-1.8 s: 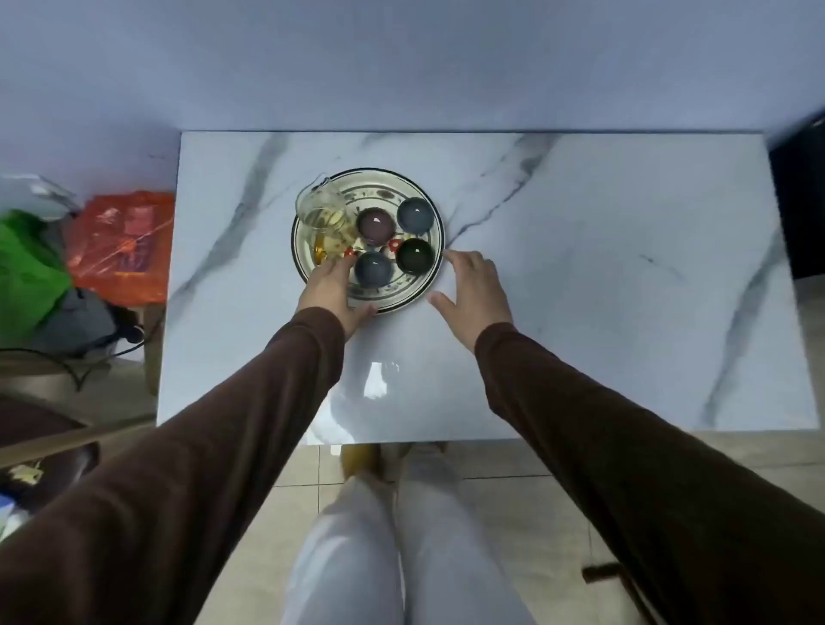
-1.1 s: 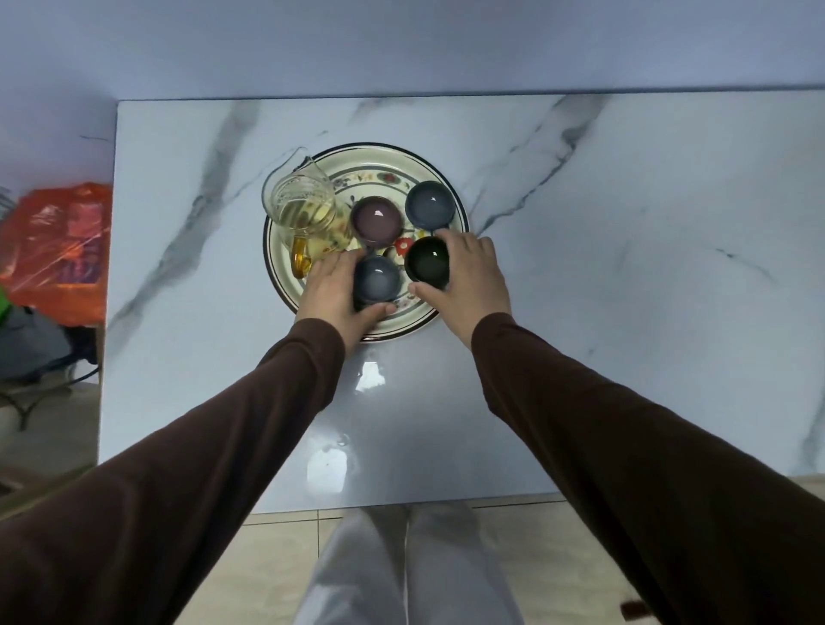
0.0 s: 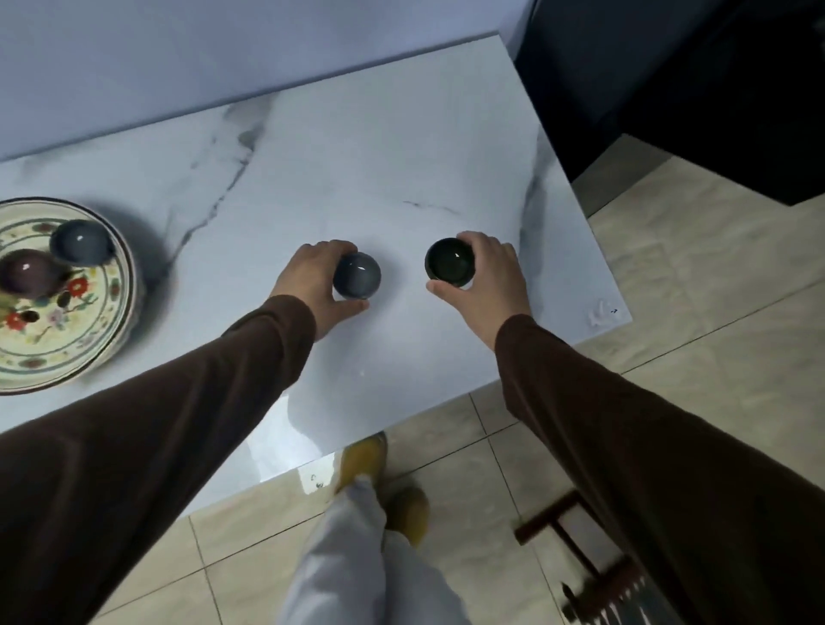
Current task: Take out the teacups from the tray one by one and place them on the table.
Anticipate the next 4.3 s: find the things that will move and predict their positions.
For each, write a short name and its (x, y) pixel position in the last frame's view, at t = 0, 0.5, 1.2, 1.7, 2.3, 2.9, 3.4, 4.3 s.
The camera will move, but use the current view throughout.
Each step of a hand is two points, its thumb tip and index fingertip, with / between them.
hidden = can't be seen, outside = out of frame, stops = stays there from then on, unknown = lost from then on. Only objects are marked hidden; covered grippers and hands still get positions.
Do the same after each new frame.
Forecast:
gray teacup: (357, 276) (421, 232) (419, 203) stops
dark green teacup: (450, 262) (507, 218) (481, 183) (474, 180) stops
reddish-brown teacup: (28, 274) (28, 274) (28, 274) (28, 274) (28, 274) (28, 274) (28, 274) (49, 271)
left hand: (364, 306)/(352, 256) (431, 259)/(415, 215) (431, 222)/(414, 188) (431, 222)/(414, 182) (359, 264)/(340, 217) (160, 337)/(137, 285) (34, 323)/(10, 270) (51, 305)/(19, 255)
right hand: (429, 282)/(459, 241) (490, 237)/(512, 196) (472, 201)/(481, 166) (466, 203)/(475, 164) (421, 235)/(418, 199) (229, 301)/(234, 266) (105, 299)/(121, 268) (74, 274)/(82, 222)

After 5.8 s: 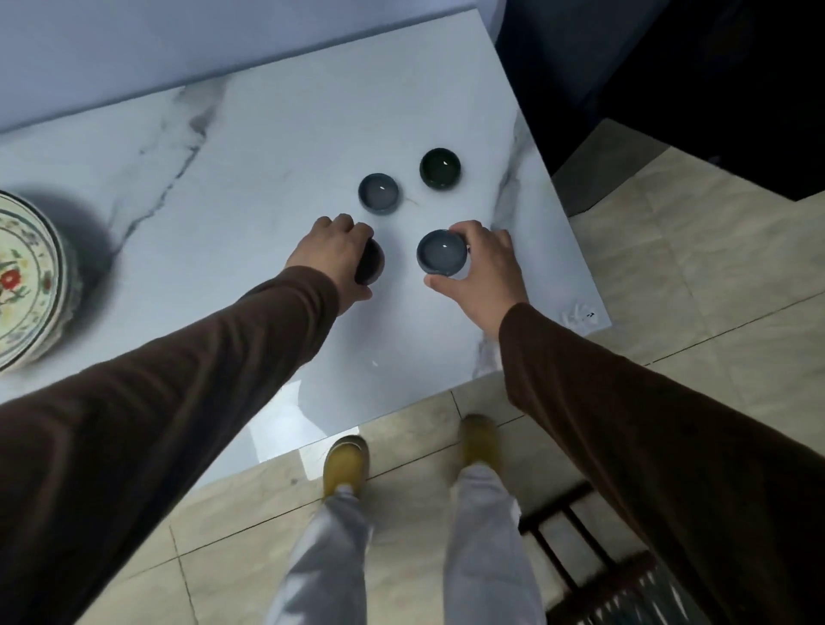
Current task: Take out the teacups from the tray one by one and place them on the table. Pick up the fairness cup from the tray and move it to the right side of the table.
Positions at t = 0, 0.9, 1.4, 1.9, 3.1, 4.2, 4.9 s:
reddish-brown teacup: (367, 260) (404, 249) stops
blue-gray teacup: (442, 253) (460, 223) stops
glass fairness cup with yellow handle: outside outside outside outside outside outside (317, 415)
left hand: (368, 293)/(365, 237) (410, 278)/(398, 228) (401, 282)/(384, 224) (212, 351)/(182, 300) outside outside (268, 443)/(272, 383)
right hand: (426, 277)/(451, 237) (455, 244)/(465, 204) (460, 233)/(463, 190) (276, 316)/(273, 272) outside outside (322, 475)/(326, 518)

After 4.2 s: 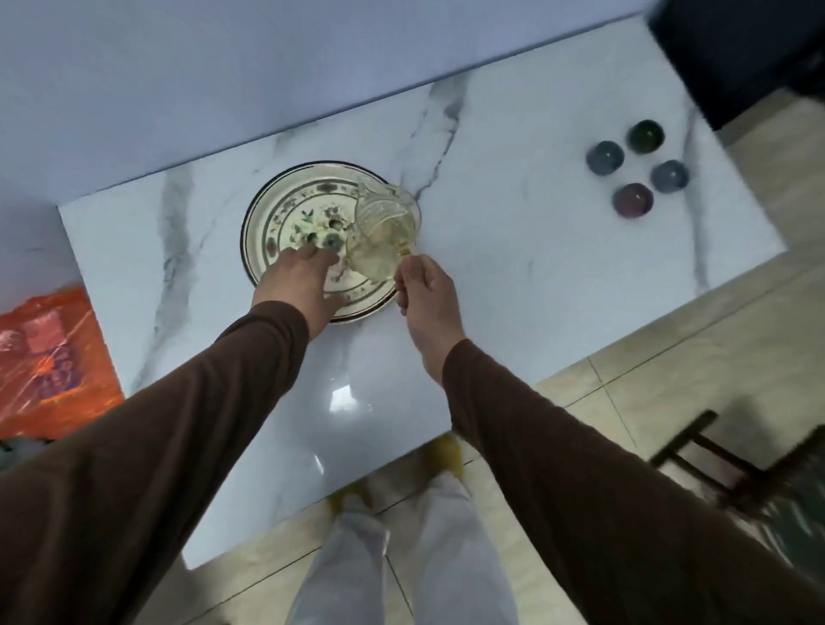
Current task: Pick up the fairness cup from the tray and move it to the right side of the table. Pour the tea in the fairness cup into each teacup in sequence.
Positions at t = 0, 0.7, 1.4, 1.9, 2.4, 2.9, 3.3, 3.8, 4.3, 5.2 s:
glass fairness cup with yellow handle: (383, 232) (716, 283) outside (768, 131) (716, 93) (666, 114) (663, 115) (660, 115) (655, 113) (660, 103)
left hand: (344, 296)/(335, 266) (646, 325)/(633, 283) (750, 244)/(730, 206) (721, 170)/(694, 143) (657, 163)/(628, 135) (616, 175)/(589, 144) (618, 169)/(596, 140) stops
right hand: (408, 260)/(397, 280) (771, 309)/(773, 340) outside outside (777, 73)/(781, 90) (726, 91)/(724, 113) (721, 96)/(708, 111) (708, 92)/(705, 107) (695, 95)/(689, 101) (686, 96)/(697, 93)

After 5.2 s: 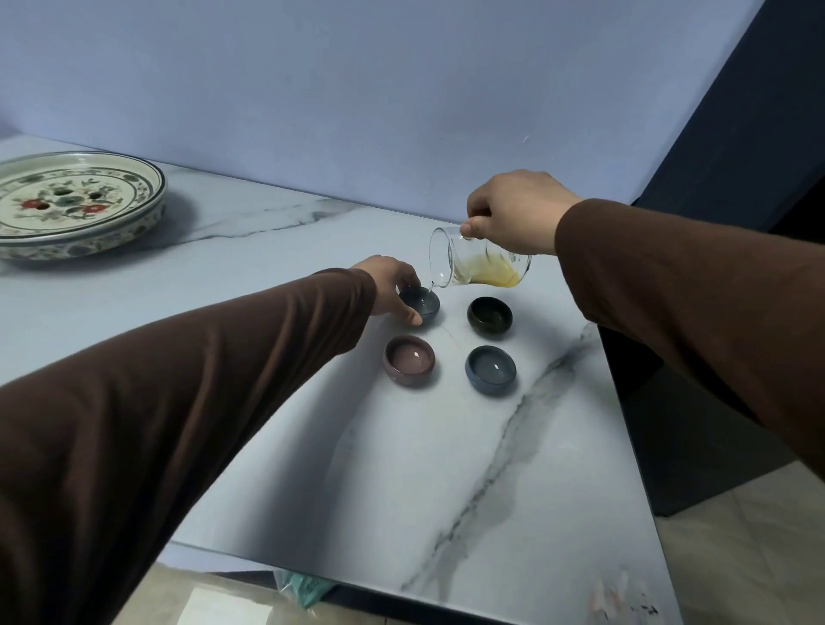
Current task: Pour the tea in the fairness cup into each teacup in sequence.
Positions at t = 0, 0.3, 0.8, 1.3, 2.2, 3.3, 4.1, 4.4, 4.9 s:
glass fairness cup with yellow handle: (478, 259) (477, 255) (475, 252) (474, 252) (488, 297) (460, 316) (458, 303) (458, 302) (490, 317)
left hand: (422, 320)/(417, 289) (422, 320)/(417, 290) (421, 320)/(417, 289) (422, 320)/(417, 288) (407, 346)/(402, 310) (415, 381)/(414, 339) stops
right hand: (459, 223)/(483, 232) (457, 221)/(479, 227) (454, 218)/(475, 224) (452, 217)/(474, 224) (502, 248)/(506, 276) (443, 276)/(465, 281) (442, 259)/(467, 263) (440, 257)/(462, 261) (500, 266)/(506, 292)

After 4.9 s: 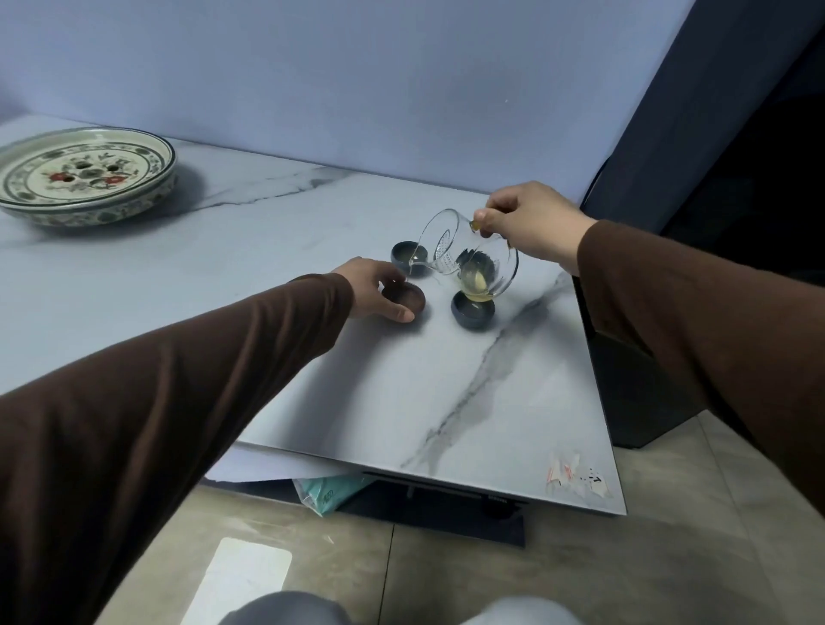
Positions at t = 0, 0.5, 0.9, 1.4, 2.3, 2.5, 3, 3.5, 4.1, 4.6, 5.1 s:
glass fairness cup with yellow handle: (468, 255) (528, 223) (536, 231) (522, 221) (512, 211) (513, 209) (531, 239) (533, 258) (512, 268) (506, 260) (505, 253)
left hand: (411, 316)/(404, 280) (457, 265)/(454, 230) (475, 279)/(471, 246) (472, 278)/(471, 250) (474, 277)/(472, 251) (474, 278)/(471, 251) (476, 276)/(470, 238) (470, 298)/(466, 267) (477, 318)/(474, 290) (475, 319)/(462, 289) (476, 319)/(463, 287)
right hand: (475, 211)/(481, 234) (542, 180)/(542, 202) (537, 196)/(545, 210) (515, 190)/(531, 195) (509, 177)/(526, 182) (508, 175)/(526, 180) (541, 199)/(545, 221) (545, 217)/(546, 236) (513, 246)/(530, 251) (513, 250)/(518, 254) (524, 256)/(517, 260)

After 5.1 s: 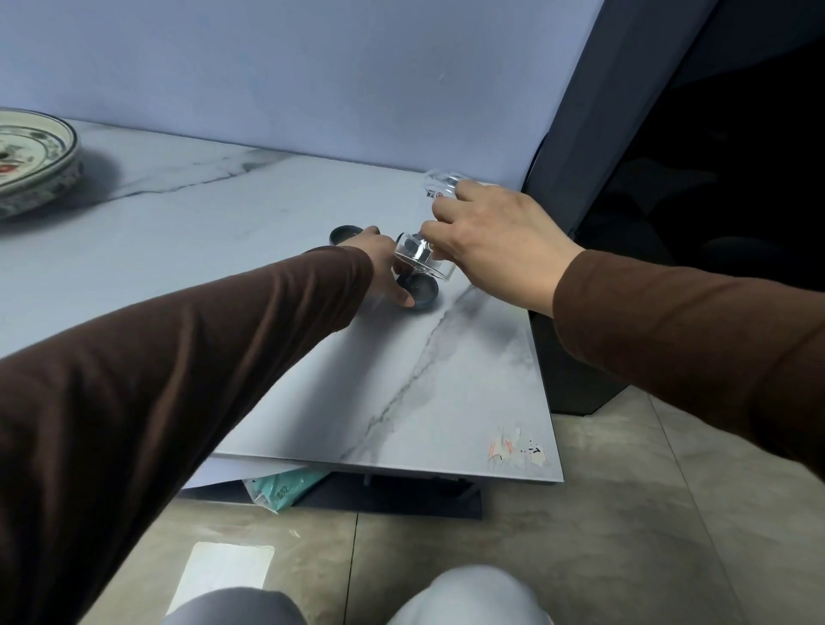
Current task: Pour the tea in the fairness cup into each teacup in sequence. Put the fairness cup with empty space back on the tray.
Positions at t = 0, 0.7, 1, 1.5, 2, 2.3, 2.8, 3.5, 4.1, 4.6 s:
glass fairness cup with yellow handle: (433, 232) (438, 233) (440, 235) (484, 266) (458, 242) (423, 225) (362, 187) outside outside outside
left hand: (417, 302)/(404, 269) (416, 302)/(398, 271) (415, 303)/(399, 272) (414, 301)/(410, 272) (392, 280)/(393, 248) (357, 258)/(353, 233) (305, 225)/(305, 208) outside outside outside
right hand: (452, 235)/(446, 239) (452, 230)/(450, 239) (460, 232)/(453, 240) (497, 232)/(499, 254) (502, 213)/(494, 235) (472, 197)/(458, 218) (403, 161)/(395, 185) outside outside outside

